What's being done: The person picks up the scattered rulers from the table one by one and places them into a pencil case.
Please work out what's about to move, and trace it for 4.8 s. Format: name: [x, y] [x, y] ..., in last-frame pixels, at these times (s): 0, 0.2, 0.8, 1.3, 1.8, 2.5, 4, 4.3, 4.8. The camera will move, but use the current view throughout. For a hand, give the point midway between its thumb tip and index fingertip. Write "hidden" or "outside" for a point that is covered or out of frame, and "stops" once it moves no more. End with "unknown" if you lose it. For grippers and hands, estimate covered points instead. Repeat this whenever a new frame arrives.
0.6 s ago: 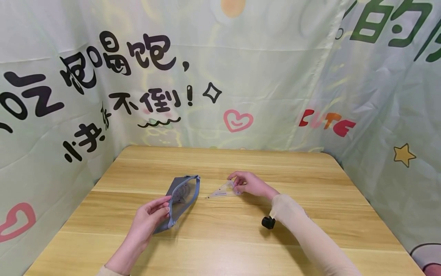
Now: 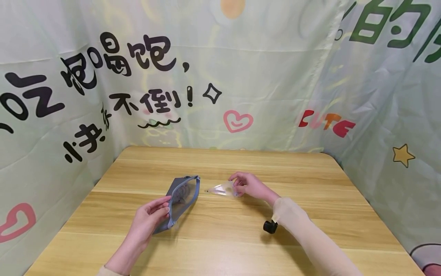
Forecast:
clear triangle ruler: [225, 189] [225, 189] [223, 187] [219, 187] [211, 188] [202, 189] [189, 191] [187, 192] [184, 194]
right hand: [235, 186] [235, 185] [236, 185] [231, 185] [224, 186] [212, 185] [198, 188] [196, 190] [193, 192]

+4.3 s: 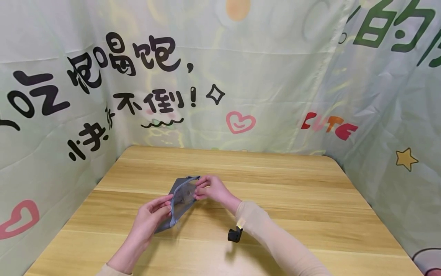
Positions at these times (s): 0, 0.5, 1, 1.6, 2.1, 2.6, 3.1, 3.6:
blue mesh pencil case: [181, 202] [181, 202] [182, 202] [186, 201] [190, 199] [198, 197] [203, 196] hidden
left hand: [173, 203] [173, 203] [176, 202] [183, 202] [192, 200] [203, 199] [213, 203] unknown
right hand: [198, 190] [195, 192] [198, 191] [206, 189] [220, 184] [233, 184] [236, 184] unknown

